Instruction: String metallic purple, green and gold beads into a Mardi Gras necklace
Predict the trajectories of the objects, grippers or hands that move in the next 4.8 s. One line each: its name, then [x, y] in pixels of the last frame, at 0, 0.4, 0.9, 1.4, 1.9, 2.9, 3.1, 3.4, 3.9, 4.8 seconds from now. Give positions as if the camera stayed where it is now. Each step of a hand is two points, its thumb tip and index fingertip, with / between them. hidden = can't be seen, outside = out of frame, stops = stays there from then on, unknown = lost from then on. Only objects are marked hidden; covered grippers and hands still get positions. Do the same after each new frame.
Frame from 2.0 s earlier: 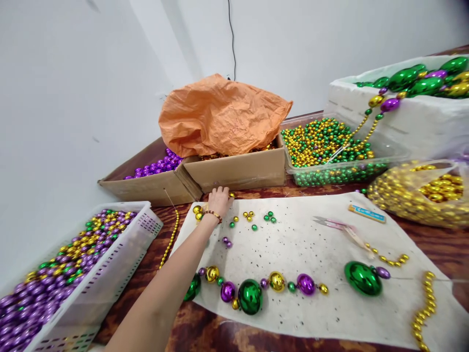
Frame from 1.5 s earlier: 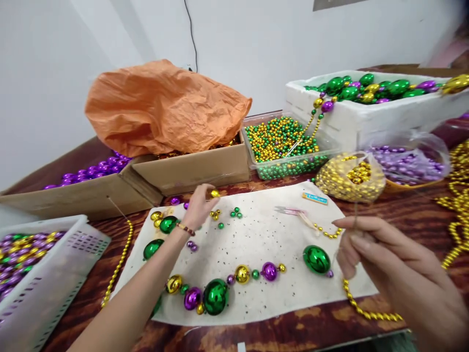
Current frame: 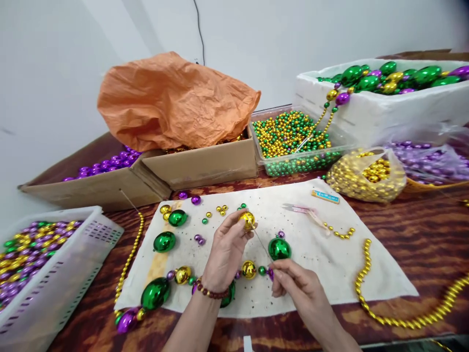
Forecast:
long beading needle: [262, 244] [256, 246] [250, 202] [263, 182] [267, 172] [276, 153] [269, 155] [226, 146] [211, 223] [223, 229]
medium gold bead: [248, 220] [234, 215] [239, 226] [238, 231] [233, 227] [247, 224] [255, 226] [236, 223] [196, 209] [200, 202]
left hand: [244, 222]/[246, 211] [228, 215]/[231, 205] [239, 222]/[242, 213] [235, 225]/[242, 218] [230, 225]/[232, 219] [243, 222]/[247, 217] [252, 221]/[255, 217] [232, 219]/[236, 215] [190, 208]/[195, 205] [192, 201]/[199, 194]
right hand: [279, 271]/[270, 271] [279, 277]/[270, 274] [270, 235]/[261, 233] [281, 212]/[274, 211] [237, 252]/[226, 256] [292, 179]/[288, 179] [277, 167]/[273, 168] [244, 162]/[238, 165] [223, 237]/[219, 243] [235, 243]/[231, 247]

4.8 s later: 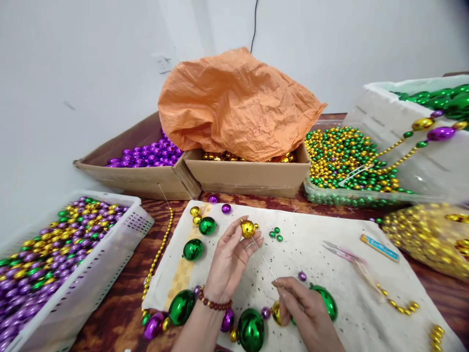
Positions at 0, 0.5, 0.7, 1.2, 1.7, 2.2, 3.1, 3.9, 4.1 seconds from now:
long beading needle: [265, 262] [274, 245] [279, 234] [272, 253] [262, 256] [258, 256] [267, 247] [308, 216] [319, 216]
medium gold bead: [248, 229] [274, 249] [282, 255] [275, 262] [272, 273] [269, 273] [270, 272] [296, 263] [296, 263]
small green bead: hidden [261, 244] [261, 243] [257, 234] [245, 232] [246, 234] hidden [292, 263] [292, 263]
medium purple bead: [226, 208] [226, 208] [226, 208] [226, 208] [226, 208] [226, 208] [226, 208] [233, 205] [250, 225]
left hand: [241, 228]/[246, 217] [258, 250]/[262, 238] [257, 246]/[264, 241] [255, 235]/[258, 229] [241, 231]/[244, 226] [243, 235]/[244, 223] [254, 232]/[262, 232] [237, 207]/[234, 197] [253, 227]/[252, 212]
right hand: [283, 289]/[273, 287] [284, 272]/[275, 265] [291, 271]/[286, 273] [290, 279]/[281, 280] [290, 289]/[282, 289] [283, 285]/[276, 289] [275, 262]/[270, 272] [312, 258]/[297, 254] [313, 255]/[303, 243]

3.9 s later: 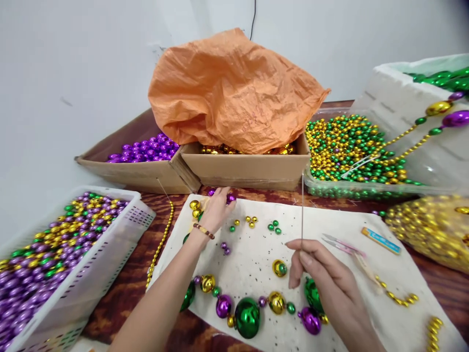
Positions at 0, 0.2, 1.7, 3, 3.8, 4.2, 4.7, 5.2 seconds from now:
long beading needle: [303, 210] [314, 210] [263, 257] [258, 252] [271, 226] [269, 239] [256, 248] [255, 248]
medium purple bead: [231, 198] [246, 218] [239, 216] [245, 229] [277, 244] [274, 249] [267, 263] [267, 263]
small gold bead: hidden hidden hidden hidden [254, 223] [251, 223] [235, 217] [238, 220]
left hand: [234, 201]/[232, 190] [248, 220]/[248, 205] [234, 215]/[239, 207] [243, 229]/[248, 218] [253, 228]/[257, 224] [253, 226]/[255, 224] [233, 217]/[239, 212] [235, 218]/[243, 215]
right hand: [304, 252]/[290, 248] [307, 249]/[297, 237] [278, 286]/[272, 286] [272, 271]/[264, 272] [285, 261]/[277, 258] [283, 266]/[276, 267] [280, 280]/[272, 279] [279, 280]/[271, 279]

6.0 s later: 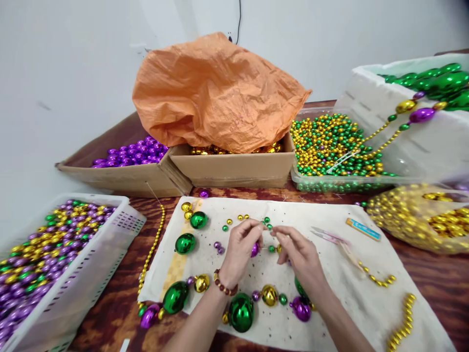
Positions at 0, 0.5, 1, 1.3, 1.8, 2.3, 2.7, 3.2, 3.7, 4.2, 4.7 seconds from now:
long beading needle: [270, 229] [296, 202] [324, 183] [331, 182] [455, 97] [301, 184] [265, 205] [244, 226] [244, 248] [240, 243] [240, 242]
medium purple bead: [254, 248] [258, 256] [262, 263] [257, 272] stops
small gold bead: [257, 225] [276, 229] hidden hidden hidden [250, 264] stops
large green oval bead: [199, 220] [199, 220] [199, 220] [199, 220] [199, 220] [199, 220] [207, 220] [219, 220] [214, 210] [216, 210] [229, 223]
left hand: [263, 226]/[268, 232] [276, 233]/[279, 241] [269, 249]/[274, 252] [257, 257]/[262, 260] [253, 263]/[256, 269] [227, 248]/[230, 244] [201, 227]/[208, 211] [214, 216]/[219, 206] [203, 201]/[211, 197] [206, 203]/[213, 198] [225, 221]/[224, 206]
right hand: [276, 237]/[270, 234] [287, 218]/[283, 221] [314, 207]/[310, 209] [314, 211]/[309, 214] [352, 174]/[344, 177] [275, 214]/[269, 205] [262, 239]/[256, 238] [258, 251]/[251, 250] [259, 268]/[250, 265] [256, 266]/[248, 265] [249, 253]/[241, 252]

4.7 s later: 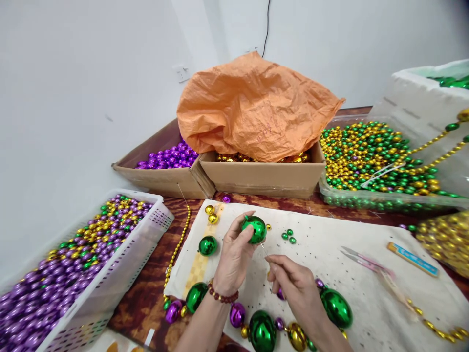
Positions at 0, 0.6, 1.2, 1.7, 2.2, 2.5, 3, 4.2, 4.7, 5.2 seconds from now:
long beading needle: [264, 250] [265, 217] [271, 225] [271, 226] [269, 228] [264, 237] [254, 250] hidden [296, 222] [316, 200]
large green oval bead: [254, 230] [273, 235] [281, 243] [281, 244] [278, 246] [273, 253] [267, 265] [266, 245] [278, 255] [269, 258]
small purple bead: [241, 257] [241, 257] [241, 257] [241, 257] [242, 260] [243, 240] [236, 227] hidden hidden hidden
left hand: [251, 227]/[250, 212] [251, 225]/[253, 214] [247, 235]/[248, 233] [244, 234]/[247, 232] [241, 260]/[247, 262] [242, 240]/[246, 235] [233, 225]/[238, 222] [259, 221]/[264, 220] [288, 236]/[291, 245] [284, 244]/[286, 253]
right hand: [273, 264]/[264, 261] [283, 249]/[281, 256] [290, 259]/[287, 266] [291, 261]/[289, 268] [288, 262]/[286, 269] [285, 268]/[284, 278] [281, 278]/[280, 289] [272, 260]/[274, 233] [301, 211]/[298, 216] [302, 218]/[297, 218]

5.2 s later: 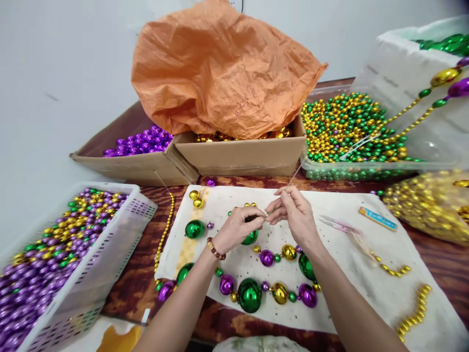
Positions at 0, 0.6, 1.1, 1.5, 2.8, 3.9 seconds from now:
long beading needle: [295, 176] [327, 120] [333, 78] [303, 114] [259, 192] [290, 189]
large green oval bead: [249, 236] [245, 252] [252, 258] [269, 255] stops
partly strung multicolor bead necklace: [249, 295] [246, 303] [244, 303] [247, 304] stops
left hand: [265, 221]/[267, 229] [255, 230]/[258, 233] [251, 236]/[255, 237] [258, 247]/[260, 250] [208, 226]/[209, 222] [203, 202]/[196, 199]
right hand: [281, 195]/[277, 196] [315, 161]/[312, 165] [324, 135]/[316, 143] [306, 166]/[295, 163] [269, 224]/[265, 222] [292, 220]/[288, 216]

